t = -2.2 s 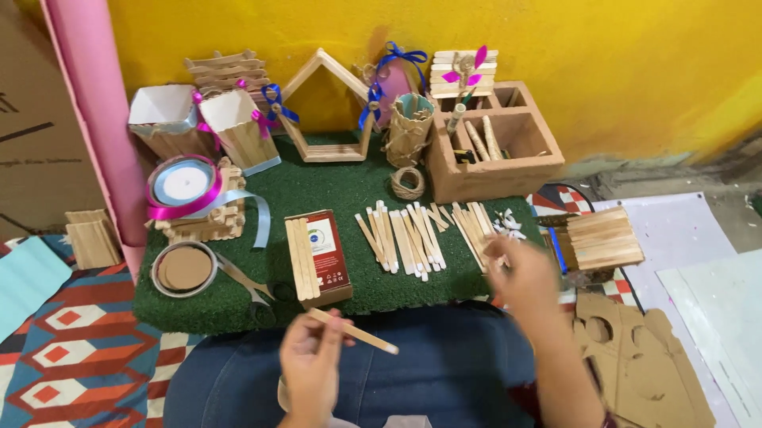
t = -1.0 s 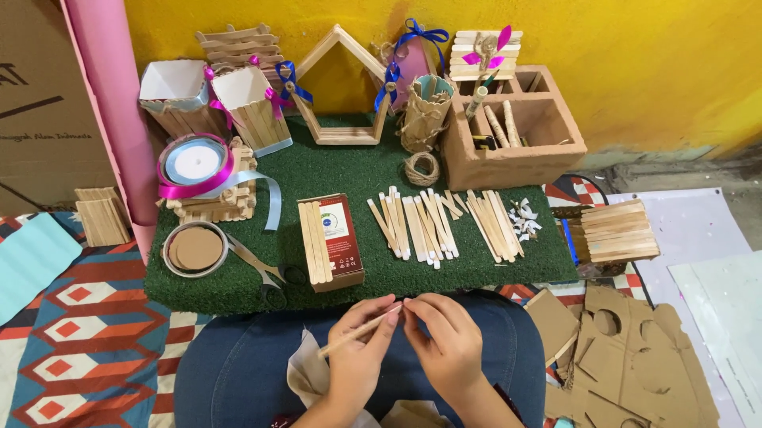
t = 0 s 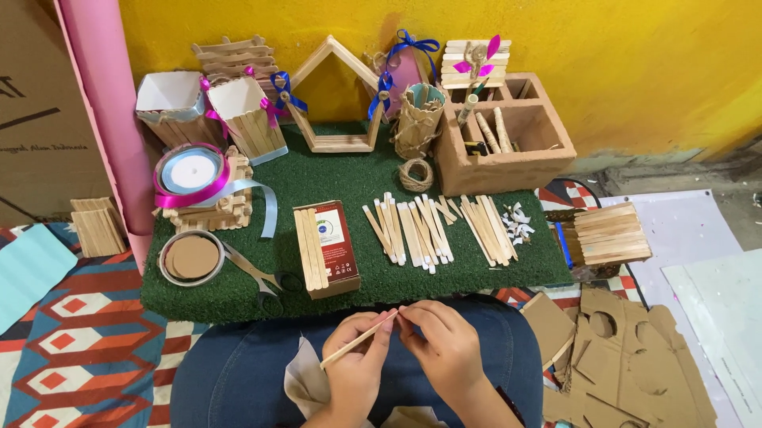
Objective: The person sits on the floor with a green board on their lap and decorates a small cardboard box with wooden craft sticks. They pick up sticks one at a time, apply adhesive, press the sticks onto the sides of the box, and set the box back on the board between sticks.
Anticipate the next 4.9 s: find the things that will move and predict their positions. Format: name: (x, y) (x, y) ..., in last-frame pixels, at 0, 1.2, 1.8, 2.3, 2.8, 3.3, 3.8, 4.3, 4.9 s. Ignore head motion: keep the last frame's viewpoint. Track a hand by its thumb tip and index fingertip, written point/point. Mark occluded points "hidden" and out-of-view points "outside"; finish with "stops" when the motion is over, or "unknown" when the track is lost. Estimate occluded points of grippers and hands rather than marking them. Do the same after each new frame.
wooden craft stick: (360, 339) (359, 352) (363, 364) stops
left hand: (391, 330)/(388, 325) (394, 337)/(390, 337) (397, 342)/(394, 342) stops
right hand: (401, 325)/(404, 312) (404, 334)/(408, 325) (405, 338)/(412, 331) (404, 339)/(411, 330) (401, 334)/(410, 328) (401, 335)/(406, 321) (401, 339)/(405, 324) (399, 341)/(402, 328) (406, 341)/(408, 326)

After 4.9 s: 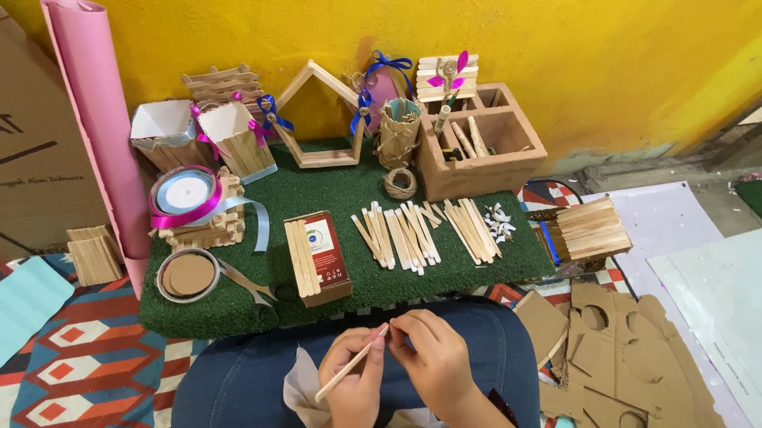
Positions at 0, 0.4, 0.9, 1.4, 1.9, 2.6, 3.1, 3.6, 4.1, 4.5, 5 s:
wooden craft stick: (351, 364) (355, 352) (377, 370) (358, 337) (370, 357) (356, 320) (333, 255) (321, 254) (317, 256) stops
small white tape backing scrap: hidden hidden hidden (429, 280) (501, 226) hidden hidden hidden hidden hidden hidden
left hand: (383, 342)/(381, 348) (384, 335)/(383, 334) (398, 349)/(394, 345) (376, 328)/(382, 322) (397, 336)/(394, 336) (358, 296)/(356, 287) (336, 292)/(301, 246) (332, 292)/(312, 254) (333, 294)/(315, 255) (330, 292)/(314, 257) (329, 292)/(319, 262)
right hand: (393, 339)/(393, 323) (396, 331)/(398, 317) (392, 331)/(399, 318) (435, 285)/(430, 281) (506, 234)/(506, 228) (367, 328)/(370, 301) (337, 259)/(335, 247) (324, 253)/(324, 249) (320, 250)/(319, 250) (318, 248)/(318, 243) (314, 245)/(312, 237)

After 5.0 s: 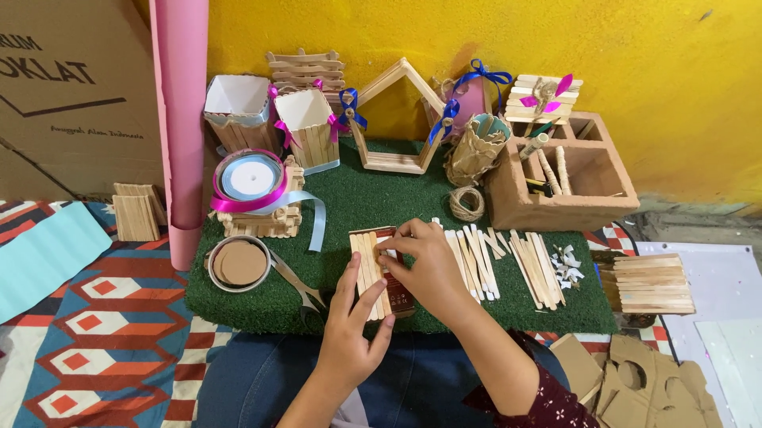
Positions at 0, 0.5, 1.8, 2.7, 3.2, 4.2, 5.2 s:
small red cardboard box with craft sticks: (380, 273) (380, 273) (382, 303) (371, 329) (436, 324) (446, 338) (366, 304)
wooden craft stick: (381, 275) (382, 273) (382, 317) (386, 352) (451, 315) (453, 327) (367, 306)
left hand: (393, 317)/(387, 283) (391, 324)/(383, 277) (394, 356)/(386, 333) (394, 365)/(323, 333) (449, 407)/(369, 349) (441, 397)/(376, 311) (360, 296)/(334, 277)
right hand: (381, 261)/(380, 252) (387, 259)/(379, 249) (379, 310)/(392, 244) (419, 413)/(412, 296) (486, 355)/(456, 279) (503, 361)/(451, 297) (423, 372)/(461, 311)

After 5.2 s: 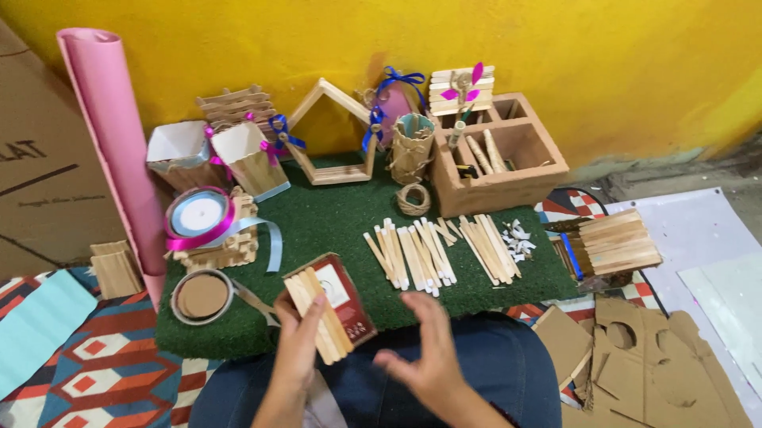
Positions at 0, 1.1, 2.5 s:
small red cardboard box with craft sticks: (330, 308) (329, 279) (329, 279)
wooden craft stick: (331, 309) (326, 276) (326, 276)
wooden craft stick: hidden (415, 298) (389, 371)
left hand: (318, 300)/(296, 288) (347, 326)/(325, 283) (389, 395)/(400, 379)
right hand: (374, 359)/(405, 297) (422, 323)/(427, 317) (396, 370)/(397, 355)

